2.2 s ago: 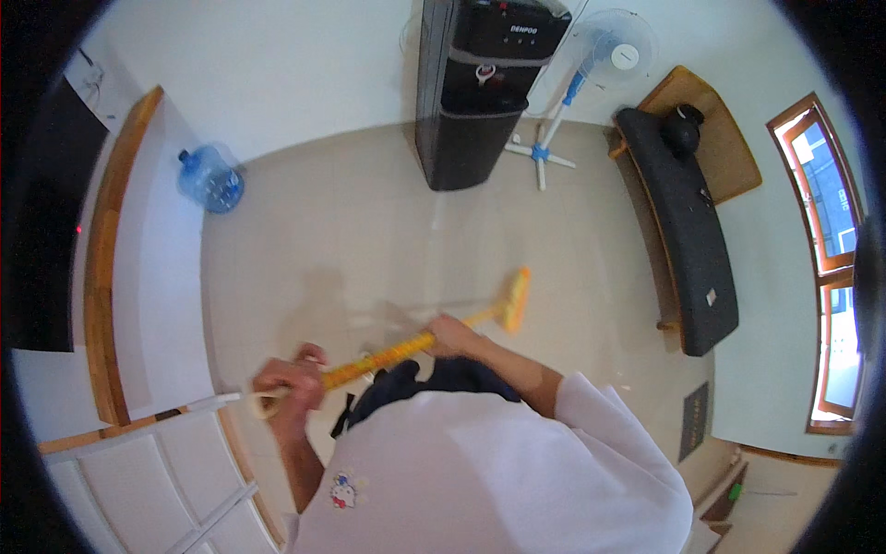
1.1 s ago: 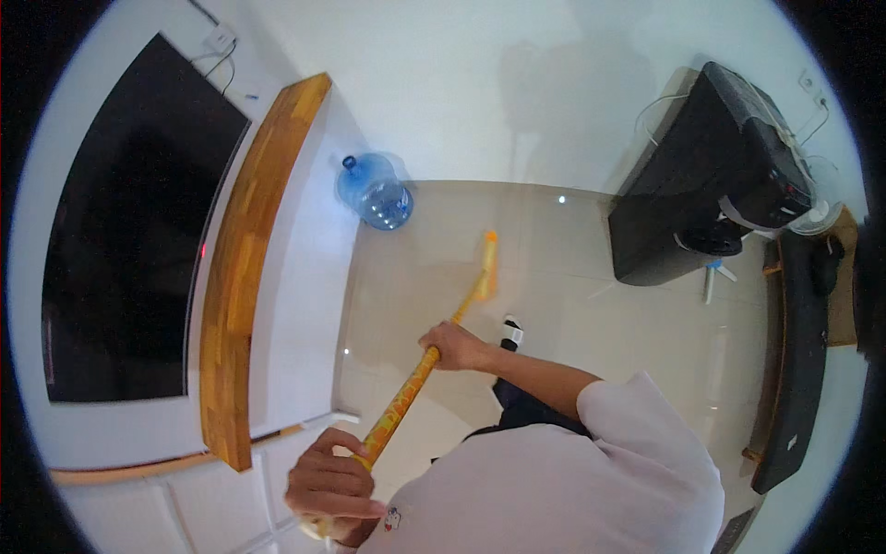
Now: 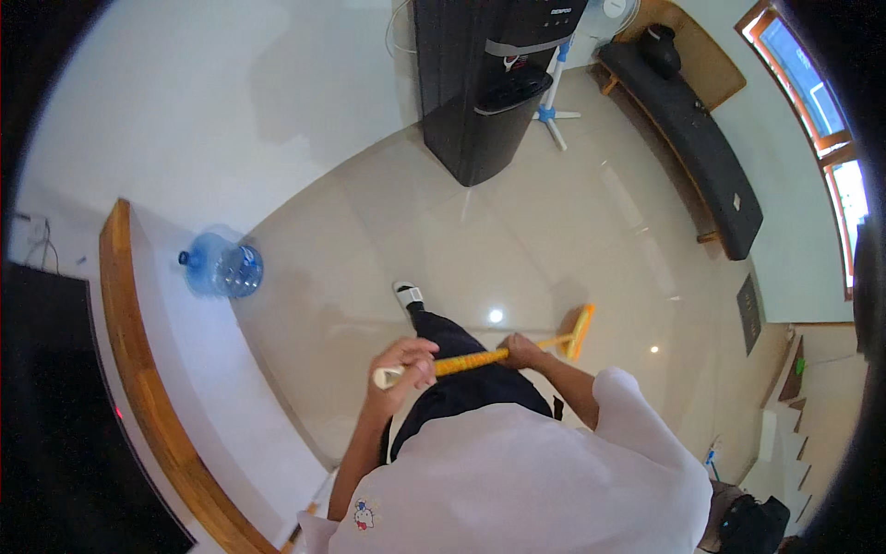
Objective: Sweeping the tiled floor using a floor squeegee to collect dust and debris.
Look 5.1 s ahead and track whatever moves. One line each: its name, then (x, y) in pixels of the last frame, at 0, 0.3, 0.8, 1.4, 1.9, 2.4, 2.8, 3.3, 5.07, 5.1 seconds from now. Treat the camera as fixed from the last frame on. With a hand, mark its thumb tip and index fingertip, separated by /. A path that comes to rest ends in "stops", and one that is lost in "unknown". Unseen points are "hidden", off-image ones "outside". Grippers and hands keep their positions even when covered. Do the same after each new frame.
yellow-orange long-handled broom: (487, 357) (515, 396) (626, 364) (706, 279) (706, 273) (715, 164) (727, 201) (747, 201) (694, 76) (699, 81)
left hand: (422, 361)/(427, 354) (469, 472)/(475, 470) (669, 405)/(675, 405) (796, 338)/(782, 340) (732, 237)/(735, 238) (777, 177)/(774, 182) (764, 166)/(763, 169) (785, 178)/(784, 180) (730, 71)/(731, 72) (733, 70)/(733, 71)
right hand: (496, 359)/(500, 354) (518, 375)/(520, 367) (594, 359)/(593, 347) (641, 281)/(645, 272) (677, 299)/(677, 297) (667, 175)/(672, 173) (691, 225)/(689, 222) (713, 225)/(712, 223) (668, 92)/(669, 90) (672, 99)/(673, 97)

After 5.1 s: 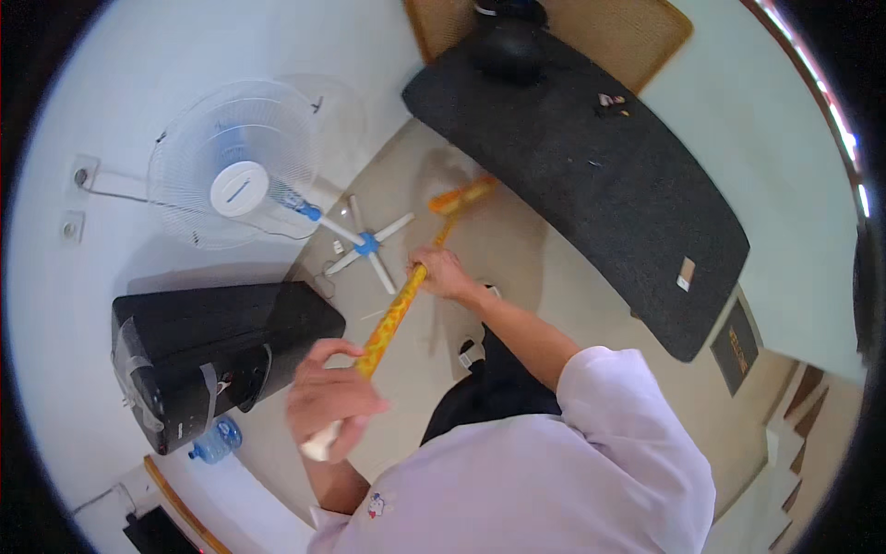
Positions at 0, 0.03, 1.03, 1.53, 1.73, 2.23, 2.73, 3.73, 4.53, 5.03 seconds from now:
yellow-orange long-handled broom: (410, 288) (423, 300) (477, 463) (612, 509) (615, 528) (600, 539) outside (676, 544) (726, 487) (760, 459)
left hand: (385, 401)/(391, 399) (376, 418)/(383, 415) outside outside outside outside outside outside (724, 547)/(727, 550) (768, 511)/(770, 516)
right hand: (421, 274)/(425, 266) (430, 289)/(434, 280) (459, 402)/(462, 392) (589, 472)/(590, 465) (584, 480)/(584, 473) (592, 508)/(595, 505) (573, 528)/(576, 524) (653, 505)/(656, 502) (703, 449)/(707, 445) (739, 425)/(741, 424)

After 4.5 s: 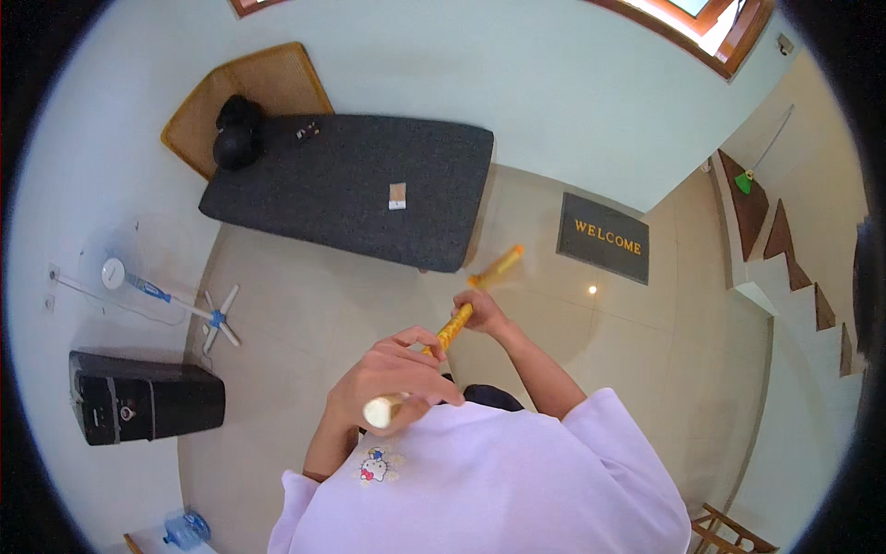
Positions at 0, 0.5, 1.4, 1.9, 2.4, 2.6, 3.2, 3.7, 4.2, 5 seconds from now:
yellow-orange long-handled broom: (457, 321) (499, 246) (527, 149) (545, 143) (529, 135) (523, 147) (549, 166) (523, 162) (506, 211) (487, 352)
left hand: (419, 399)/(440, 405) (485, 260)/(503, 257) (541, 138)/(552, 132) (566, 134)/(579, 127) (554, 125)/(572, 114) (547, 137)/(564, 129) (564, 157)/(576, 153) (562, 168)/(575, 158) (542, 222)/(554, 213) (533, 444)/(553, 443)
right hand: (451, 316)/(453, 309) (497, 260)/(503, 257) (516, 172)/(521, 171) (530, 161)/(536, 165) (510, 158)/(516, 160) (503, 167)/(508, 168) (535, 186)/(542, 185) (503, 179)/(509, 179) (490, 225)/(490, 218) (472, 332)/(476, 324)

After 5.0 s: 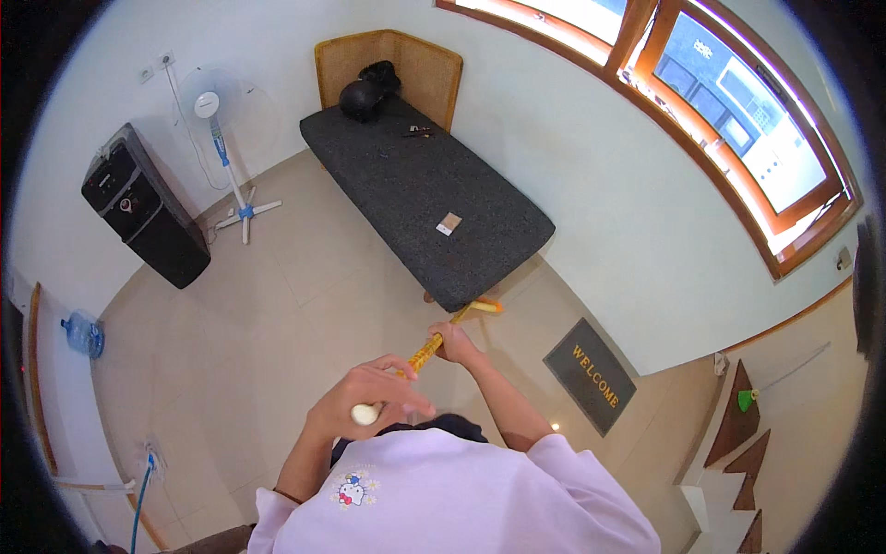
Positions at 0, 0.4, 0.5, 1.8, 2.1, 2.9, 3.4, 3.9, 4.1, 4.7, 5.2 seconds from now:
yellow-orange long-handled broom: (431, 346) (486, 410) (510, 433) (588, 429) (526, 458) (531, 431) (525, 407) (466, 451) (426, 441) (330, 390) (305, 406)
left hand: (409, 405)/(425, 413) (466, 405)/(476, 409) (503, 420)/(502, 424) (603, 473)/(608, 478) (521, 439)/(520, 443) (551, 452)/(550, 449) (569, 479)/(555, 476) (434, 438)/(440, 439) (343, 420)/(349, 420) (231, 389)/(241, 394) (196, 477)/(210, 476)
right hand: (433, 346)/(439, 341) (476, 420)/(480, 416) (495, 438)/(498, 434) (560, 417)/(568, 418) (504, 466)/(507, 460) (502, 430)/(510, 432) (486, 396)/(492, 394) (456, 455)/(462, 452) (432, 450)/(440, 445) (349, 400)/(355, 399) (331, 404)/(336, 402)

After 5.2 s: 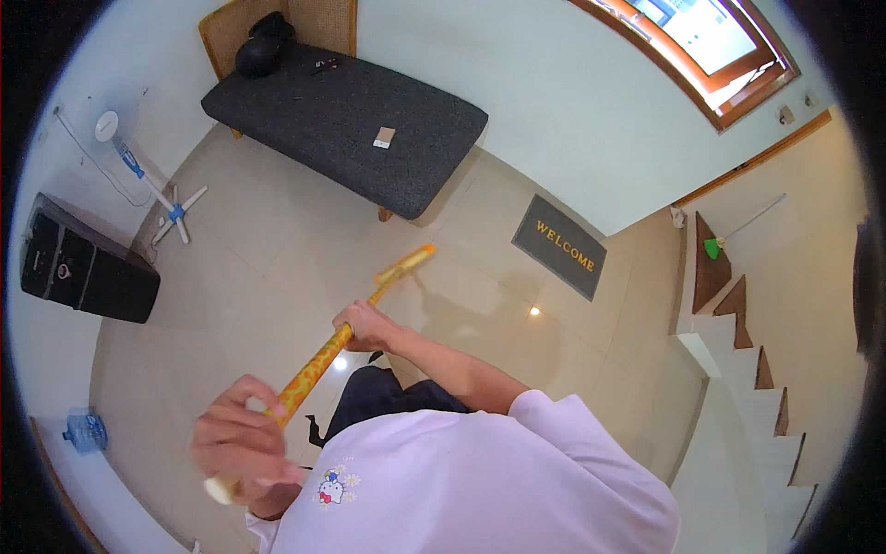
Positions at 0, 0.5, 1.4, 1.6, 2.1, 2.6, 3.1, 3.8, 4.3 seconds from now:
yellow-orange long-handled broom: (335, 345) (447, 431) (269, 391) (309, 387) (366, 305) (518, 320) (571, 214) (618, 197) (648, 284)
left hand: (278, 483)/(290, 471) (420, 495)/(429, 496) (167, 469)/(169, 470) (181, 394)/(189, 398) (279, 375)/(276, 383) (499, 290)/(499, 290) (636, 192)/(637, 202) (686, 170)/(681, 169) (667, 241)/(669, 244)
right hand: (347, 343)/(351, 338) (440, 422)/(443, 415) (297, 384)/(301, 379) (336, 390)/(340, 385) (354, 320)/(359, 313) (506, 340)/(509, 337) (521, 242)/(522, 237) (566, 222)/(565, 220) (620, 306)/(621, 307)

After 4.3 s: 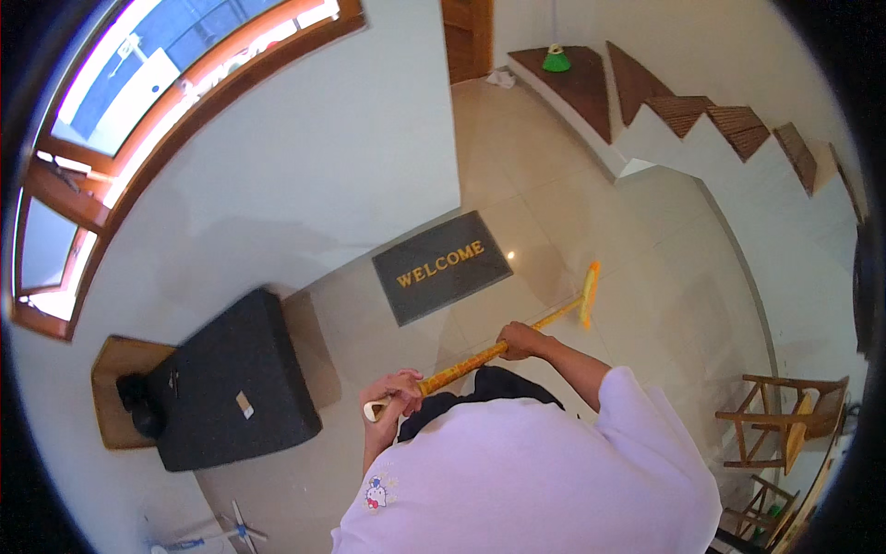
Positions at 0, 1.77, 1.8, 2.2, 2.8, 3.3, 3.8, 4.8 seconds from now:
yellow-orange long-handled broom: (485, 356) (479, 502) (469, 492) (475, 458) (602, 498) (616, 448) (559, 497) outside
left hand: (404, 395)/(410, 394) (473, 509)/(476, 508) (460, 503)/(463, 501) (359, 534)/(351, 529) (617, 502)/(618, 503) (610, 550)/(594, 548) outside/(572, 553) outside
right hand: (502, 354)/(506, 351) (478, 493)/(482, 494) (475, 480)/(479, 481) (474, 425)/(481, 422) (582, 494)/(586, 490) (585, 419)/(592, 414) (546, 474)/(550, 466) outside

